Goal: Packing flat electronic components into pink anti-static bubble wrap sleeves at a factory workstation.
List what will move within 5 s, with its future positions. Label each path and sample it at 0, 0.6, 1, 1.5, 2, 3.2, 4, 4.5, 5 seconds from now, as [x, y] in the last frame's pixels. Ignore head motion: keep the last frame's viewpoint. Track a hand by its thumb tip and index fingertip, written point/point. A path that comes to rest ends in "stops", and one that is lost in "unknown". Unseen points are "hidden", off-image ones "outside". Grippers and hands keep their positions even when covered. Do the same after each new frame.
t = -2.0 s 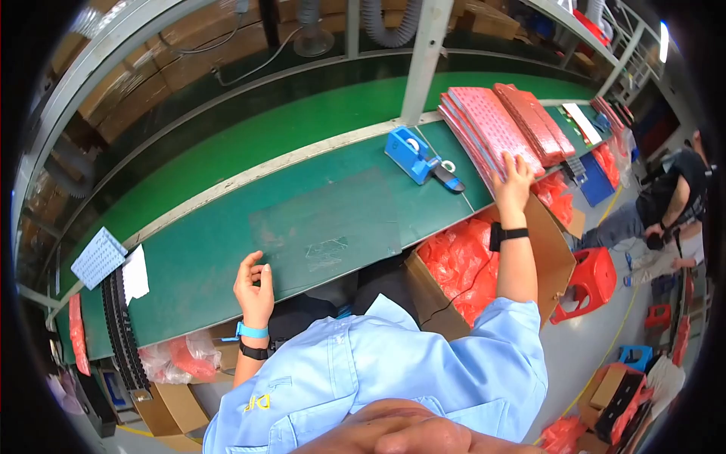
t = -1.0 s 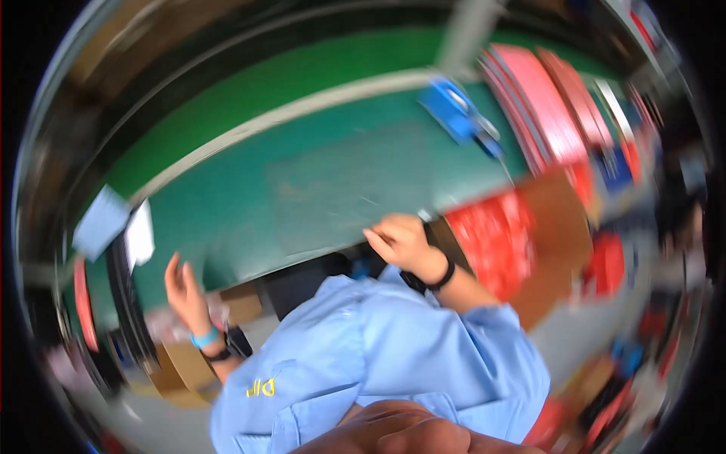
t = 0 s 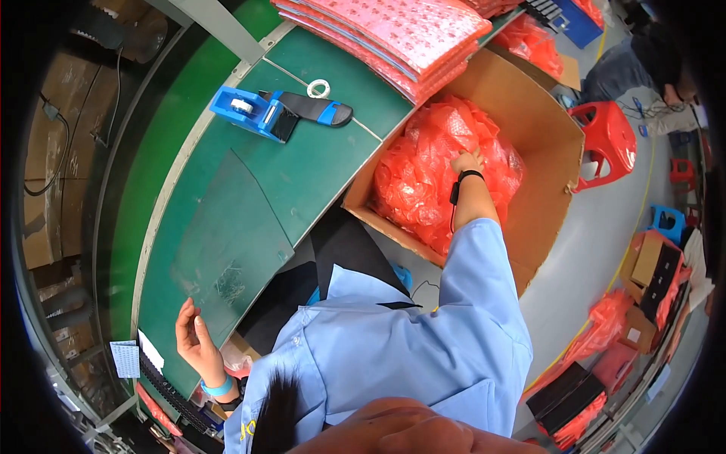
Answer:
long pink bubble wrap strip: [456, 142] [502, 111] [422, 225] [218, 302] [209, 308] [298, 305] [235, 354] [247, 311] [243, 375]
left hand: [197, 318]/[191, 306] [211, 301]/[209, 290] [265, 326]/[271, 306] [156, 331]/[155, 306] [145, 340]/[143, 304] [275, 304]/[281, 295] [116, 428]/[107, 416] [159, 451]/[149, 443] [181, 420]/[159, 409]
right hand: [454, 163]/[461, 150] [517, 140]/[525, 132] [348, 306]/[333, 315] [325, 287]/[308, 257] [337, 276]/[334, 269] [611, 161]/[587, 143] [391, 242]/[389, 209] [318, 282]/[307, 263] [266, 314]/[264, 316]

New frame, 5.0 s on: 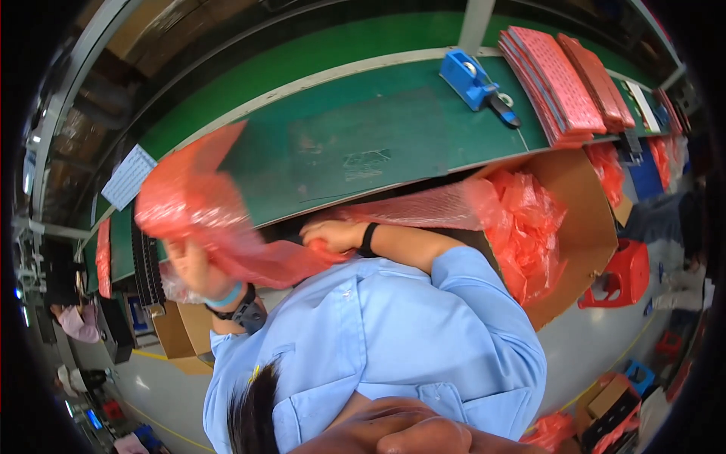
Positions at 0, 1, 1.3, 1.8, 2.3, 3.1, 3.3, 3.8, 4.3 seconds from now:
long pink bubble wrap strip: [272, 261] [293, 176] [304, 163] [310, 182] [277, 147] [178, 273] [196, 186] [337, 129] [366, 146]
left hand: [184, 243]/[165, 211] [307, 226]/[300, 201] [373, 243]/[380, 222] [261, 142]/[283, 131] [208, 134]/[208, 108] [115, 258]/[126, 259] [129, 217]/[151, 150] [314, 188]/[323, 187] [340, 223]/[345, 222]
right hand: [316, 232]/[310, 234] [355, 232]/[346, 226] [371, 189]/[365, 183] [358, 241]/[356, 233] [372, 222]/[373, 217] [279, 236]/[260, 194] [246, 211]/[239, 188] [325, 56]/[343, 60] [383, 110]/[391, 125]

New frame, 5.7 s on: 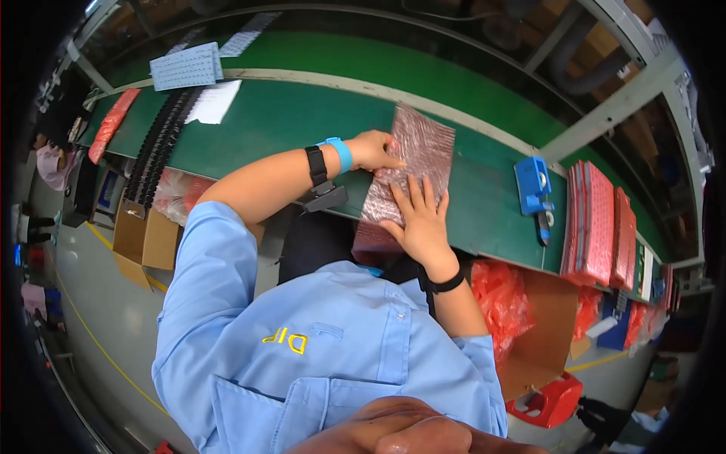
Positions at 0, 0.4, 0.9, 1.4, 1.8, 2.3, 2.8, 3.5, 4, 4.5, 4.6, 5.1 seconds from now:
long pink bubble wrap strip: [408, 176] [411, 171] [411, 171] [411, 171] [401, 169] [398, 150] [473, 168] [480, 170] [480, 221] [438, 248] [433, 245] [428, 202]
pale blue keyboard circuit board: [250, 34] [250, 34] [266, 32] [374, 21] [485, 173] [445, 192] [418, 192] [417, 193] [407, 242] [518, 148] [524, 146] [480, 123]
left hand: [402, 162]/[393, 151] [298, 67]/[281, 60] [259, 56]/[228, 51] [333, 63]/[313, 59] [408, 151]/[391, 121] [422, 126]/[431, 125] [378, 120]/[414, 133] [403, 157]/[423, 140] [417, 195]/[443, 176] [389, 247]/[396, 243] [387, 248]/[392, 248] [382, 250]/[389, 250]
right hand: [391, 217]/[403, 183] [388, 232]/[399, 192] [395, 242]/[397, 210] [401, 214]/[421, 172] [456, 200]/[464, 182] [420, 236]/[418, 214] [411, 239]/[405, 223] [415, 244]/[411, 226] [470, 181]/[466, 135] [617, 94]/[594, 69] [620, 92]/[597, 69] [552, 120]/[550, 104]

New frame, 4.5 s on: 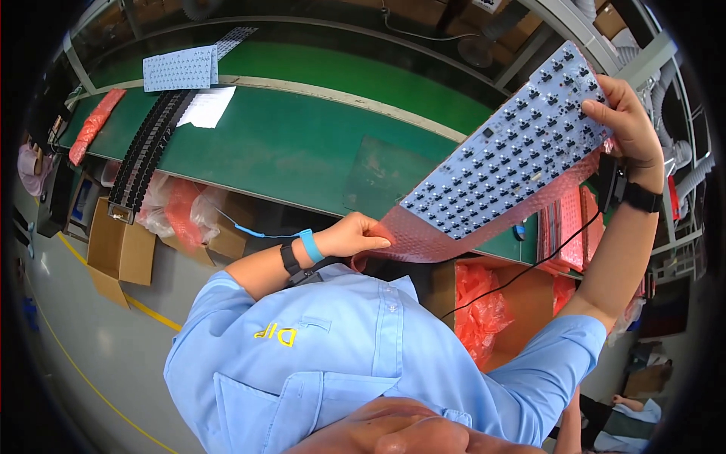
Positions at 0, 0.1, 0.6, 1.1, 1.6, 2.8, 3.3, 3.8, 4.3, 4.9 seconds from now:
long pink bubble wrap strip: [437, 241] [432, 238] [422, 203] [420, 186] [442, 181] [422, 186] [425, 185] [422, 188] [419, 188] [407, 185]
pale blue keyboard circuit board: [513, 148] [517, 146] [494, 127] [473, 142] [542, 119] [417, 173] [422, 175] [419, 177] [414, 177] [406, 177]
left hand: [386, 246]/[391, 243] [384, 247]/[387, 247] [374, 252]/[379, 253] [379, 250]/[377, 239] [343, 252]/[352, 249] [370, 225]/[363, 207] [376, 221]/[376, 196] [376, 219]/[375, 193] [375, 219]/[380, 193] [374, 217]/[380, 204]
right hand: [582, 107]/[566, 89] [585, 105]/[567, 89] [532, 128]/[529, 116] [502, 166]/[502, 155] [570, 159]/[572, 139] [398, 218]/[404, 200] [401, 221]/[404, 206] [405, 224]/[405, 209] stops

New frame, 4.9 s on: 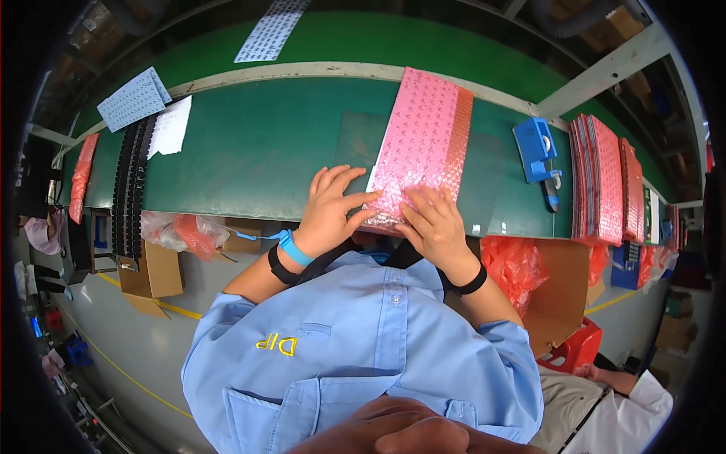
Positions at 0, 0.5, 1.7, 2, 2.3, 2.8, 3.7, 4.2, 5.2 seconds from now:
long pink bubble wrap strip: [420, 148] [416, 164] [416, 164] [416, 164] [416, 164] [438, 218] [442, 223] [417, 185] [417, 161]
pale blue keyboard circuit board: [272, 28] [300, 21] [443, 140] [415, 152] [399, 159] [409, 152] [410, 140] [495, 147] [358, 204]
left hand: [374, 213]/[379, 196] [293, 52]/[261, 35] [384, 207]/[370, 177] [383, 206]/[372, 182] [382, 207]/[374, 184] [382, 210]/[376, 188] [378, 209]/[378, 183] [394, 227]/[397, 217] [370, 274]/[383, 273]
right hand: [409, 217]/[409, 204] [404, 233]/[408, 212] [480, 154]/[462, 127] [458, 166]/[431, 146] [454, 181]/[427, 157] [433, 94]/[447, 74] [448, 81]/[456, 59] [593, 129]/[597, 65] [392, 243]/[395, 231]

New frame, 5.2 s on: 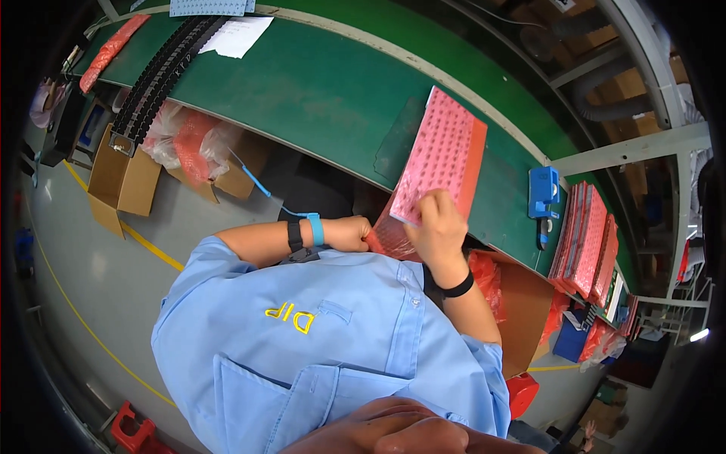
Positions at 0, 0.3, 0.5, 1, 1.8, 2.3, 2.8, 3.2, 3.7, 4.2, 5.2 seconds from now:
long pink bubble wrap strip: [440, 165] [432, 152] [432, 150] [432, 149] [435, 141] [439, 135] [445, 137] [449, 139] [474, 182] [474, 182] [458, 174]
pale blue keyboard circuit board: [434, 155] [432, 150] [436, 147] [432, 148] [434, 142] [434, 140] [438, 140] [441, 140] hidden hidden hidden
pale blue keyboard circuit board: [209, 7] [209, 7] [209, 7] [209, 7] [209, 7] outside outside outside [456, 148] [444, 152] [434, 137]
left hand: [366, 250]/[378, 252] [385, 234]/[388, 238] [387, 218]/[384, 223] [385, 222]/[383, 225] [356, 208]/[353, 205] outside/[209, 4] outside/[218, 8] outside [385, 156]/[441, 163] [407, 199]/[429, 176] [391, 198]/[395, 169]
right hand: [407, 222]/[419, 208] [399, 213]/[420, 201] [403, 212]/[429, 202] [407, 213]/[419, 194] [404, 199]/[408, 184] [406, 199]/[410, 187] unknown

